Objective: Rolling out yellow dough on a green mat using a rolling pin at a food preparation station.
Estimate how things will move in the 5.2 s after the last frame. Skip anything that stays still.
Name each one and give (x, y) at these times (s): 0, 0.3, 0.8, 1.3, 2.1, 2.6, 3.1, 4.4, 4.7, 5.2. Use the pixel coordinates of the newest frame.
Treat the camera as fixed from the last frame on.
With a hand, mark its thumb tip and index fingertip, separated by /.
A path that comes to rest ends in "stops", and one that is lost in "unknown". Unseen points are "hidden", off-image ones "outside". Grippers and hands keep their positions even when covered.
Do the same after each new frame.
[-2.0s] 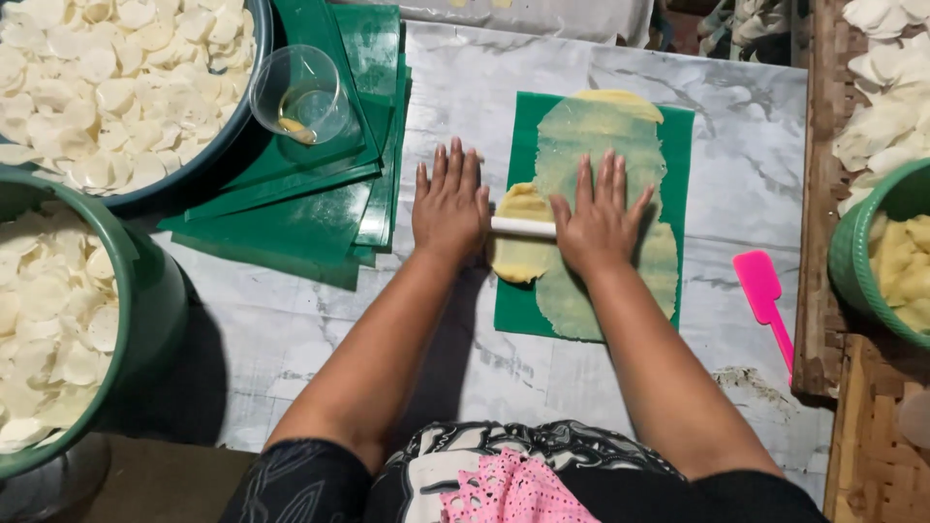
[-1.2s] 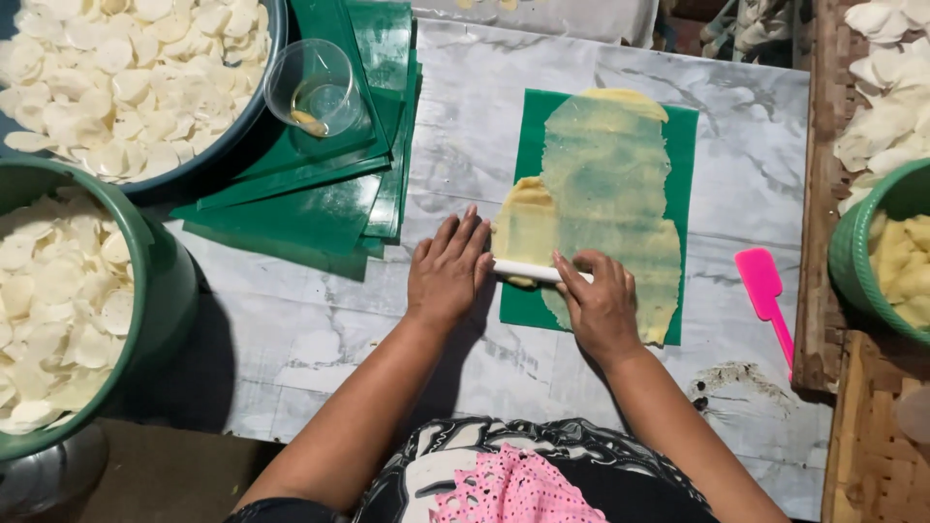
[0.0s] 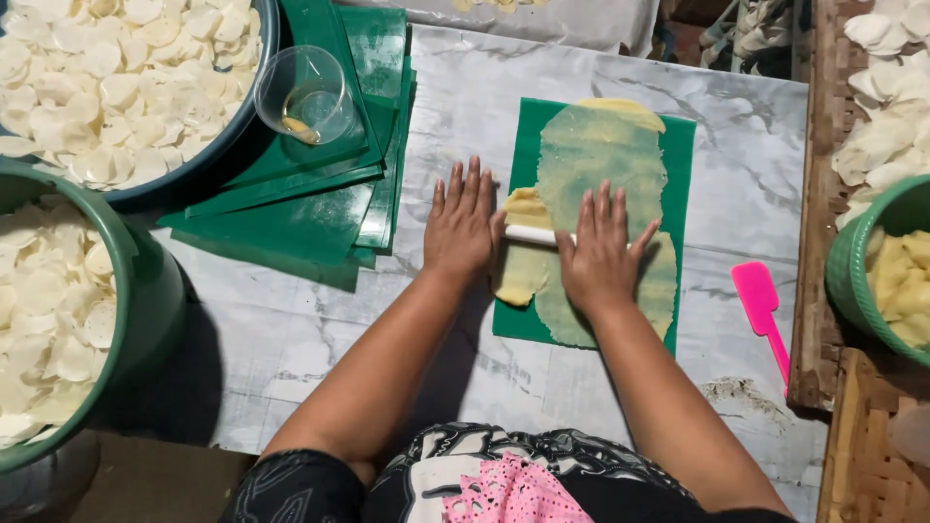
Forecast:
white rolling pin: (532, 235) (533, 228) (534, 258) (532, 292) (526, 231) (520, 261) (525, 204) (533, 193) (538, 207) (533, 200)
left hand: (504, 211)/(487, 172) (500, 191)/(484, 149) (490, 193)/(471, 149) (498, 275)/(483, 233) (496, 193)/(474, 158) (486, 257)/(474, 217) (491, 176)/(483, 138) (495, 158)/(481, 118) (497, 184)/(484, 145) (492, 162)/(476, 125)
right hand: (556, 233)/(588, 195) (555, 203)/(586, 164) (571, 200)/(600, 165) (568, 289)/(582, 249) (555, 215)/(587, 176) (554, 287)/(563, 248) (560, 225)/(556, 190) (569, 215)/(567, 188) (573, 234)/(575, 196) (570, 218)/(568, 194)

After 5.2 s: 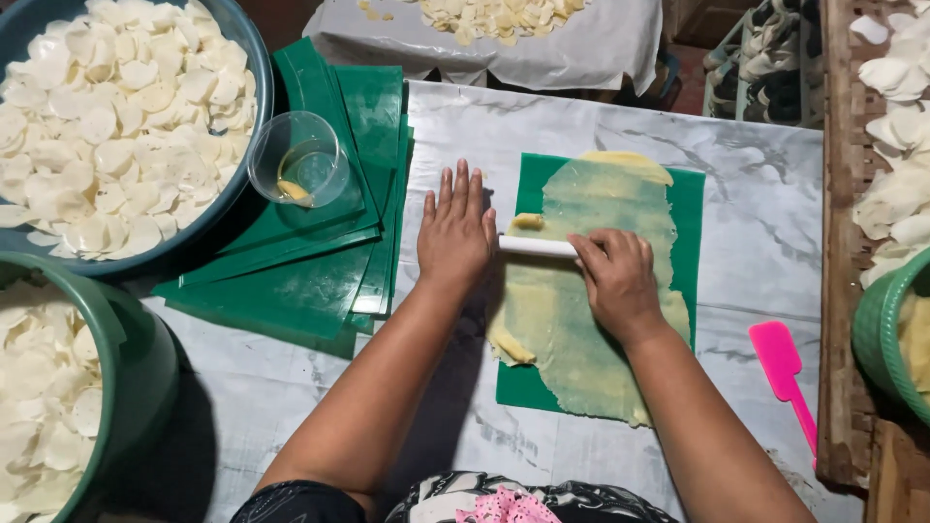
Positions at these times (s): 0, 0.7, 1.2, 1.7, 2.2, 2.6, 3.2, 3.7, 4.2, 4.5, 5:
white rolling pin: (536, 247) (526, 241) (529, 264) (525, 306) (534, 341) (535, 314) (529, 351) (538, 339) (539, 316) (536, 339) (537, 324)
left hand: (493, 211)/(477, 173) (484, 205)/(469, 163) (482, 211)/(463, 166) (475, 241)/(445, 193) (485, 326)/(475, 281) (492, 279)/(476, 239) (485, 334)/(474, 296) (498, 315)/(482, 273) (505, 293)/(490, 253) (492, 342)/(494, 306) (504, 303)/(492, 266)
right hand: (574, 264)/(571, 240) (548, 236)/(577, 191) (563, 215)/(587, 177) (573, 251)/(601, 218) (570, 356)/(582, 310) (572, 305)/(599, 267) (576, 369)/(563, 350) (563, 346)/(590, 301) (569, 306)/(585, 267) (588, 353)/(575, 328) (562, 314)/(582, 271)

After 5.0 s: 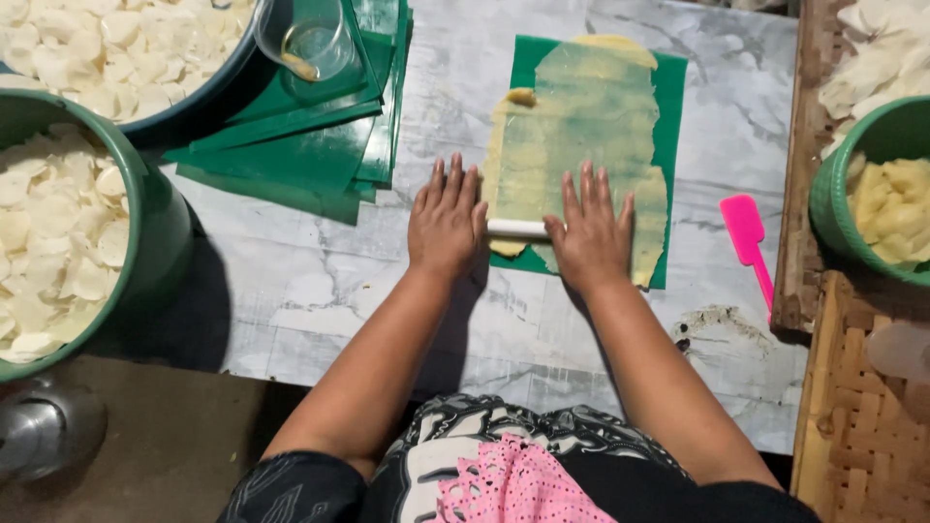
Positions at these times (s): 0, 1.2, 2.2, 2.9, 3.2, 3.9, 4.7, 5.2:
white rolling pin: (519, 228) (530, 173) (526, 144) (535, 163) (530, 113) (520, 103) (524, 122) (523, 77)
left hand: (486, 204)/(475, 168) (494, 93)/(471, 61) (483, 119)/(470, 87) (484, 164)/(465, 124) (491, 49)/(469, 18) (478, 48)/(459, 9) (479, 101)/(460, 63) outside
right hand: (544, 217)/(566, 176) (570, 107)/(599, 68) (567, 163)/(552, 132) (538, 197)/(559, 148) (547, 69)/(575, 31) (544, 73)/(576, 26) (541, 134)/(576, 86) (557, 91)/(578, 70)

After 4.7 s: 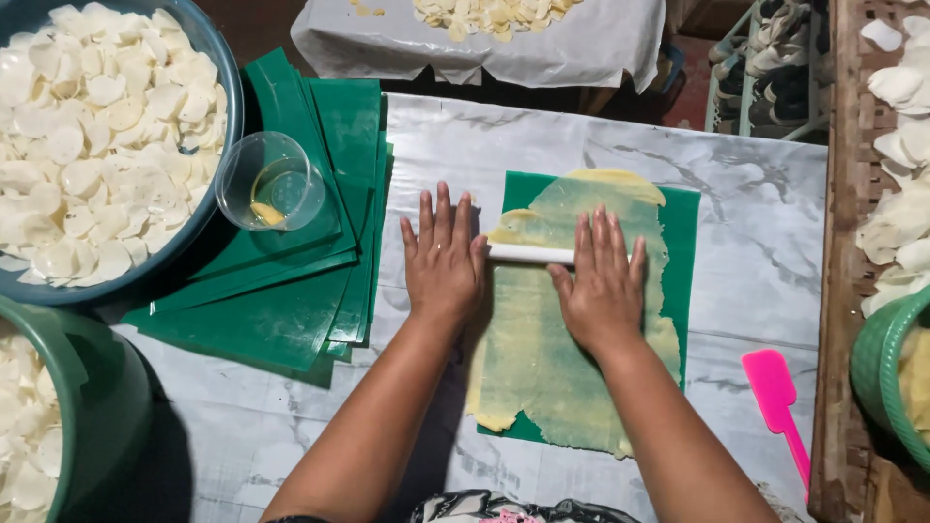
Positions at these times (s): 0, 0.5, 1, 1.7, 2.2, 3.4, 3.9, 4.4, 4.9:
white rolling pin: (532, 254) (529, 207) (544, 304) (541, 241) (543, 204) (539, 220) (531, 292) (537, 334) (534, 366)
left hand: (485, 236)/(465, 195) (474, 118)/(443, 84) (489, 302)/(476, 261) (482, 196)/(461, 152) (501, 152)/(483, 114) (491, 150)/(466, 103) (488, 228)/(462, 186) (481, 279)/(453, 230) (491, 341)/(479, 295)
right hand: (550, 267)/(583, 218) (564, 224)/(585, 202) (566, 332)/(585, 282) (560, 238)/(592, 191) (556, 166)/(583, 129) (593, 230)/(598, 220) (565, 257)/(583, 215) (591, 286)/(619, 250) (568, 360)/(576, 316)

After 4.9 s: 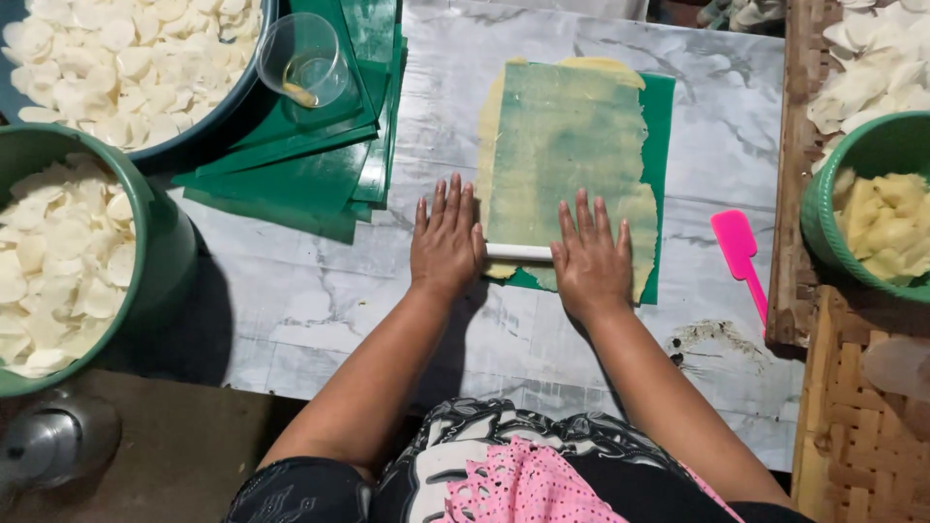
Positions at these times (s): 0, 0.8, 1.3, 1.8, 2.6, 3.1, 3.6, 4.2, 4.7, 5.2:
white rolling pin: (520, 253) (575, 230) (520, 271) (517, 265) (516, 290) (518, 242) (520, 255) (519, 264) (531, 246) (530, 287)
left hand: (480, 228)/(469, 186) (500, 274)/(500, 268) (461, 234)/(457, 196) (481, 216)/(467, 175) (476, 273)/(467, 233) (479, 184)/(459, 145) (480, 219)/(466, 176) (473, 273)/(478, 239) (489, 216)/(478, 177) (480, 294)/(482, 256)
right hand: (552, 245)/(561, 204) (611, 279)/(617, 261) (568, 292)/(564, 270) (550, 253)/(572, 217) (557, 303)/(550, 283) (549, 208)/(569, 176) (552, 208)/(574, 171) (566, 280)/(557, 258) (570, 228)/(572, 193) (574, 311)/(571, 280)

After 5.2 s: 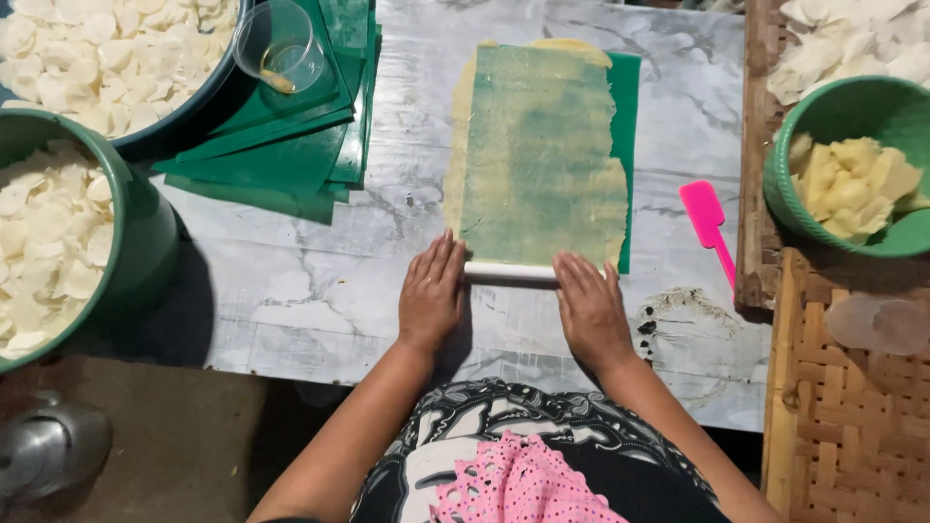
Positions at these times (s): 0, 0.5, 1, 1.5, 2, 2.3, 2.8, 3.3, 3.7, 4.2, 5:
white rolling pin: (511, 272) (552, 241) (544, 205) (532, 240) (556, 185) (557, 163) (561, 133) (577, 105) (571, 97) (581, 67) (588, 93)
left hand: (462, 281)/(462, 242) (519, 247)/(502, 206) (512, 150)/(493, 110) (498, 233)/(480, 187) (544, 132)/(520, 95) (536, 171)/(525, 124) (548, 103)/(535, 54) (565, 51)/(549, 11) (535, 87)/(527, 41) outside (544, 104)/(561, 67)
right hand: (556, 294)/(552, 263) (576, 257)/(606, 217) (577, 152)/(600, 109) (537, 280)/(565, 235) (573, 140)/(600, 103) (580, 178)/(621, 140) (587, 119)/(626, 75) (596, 66)/(630, 32) (582, 99)/(625, 58) outside (627, 114)/(622, 90)

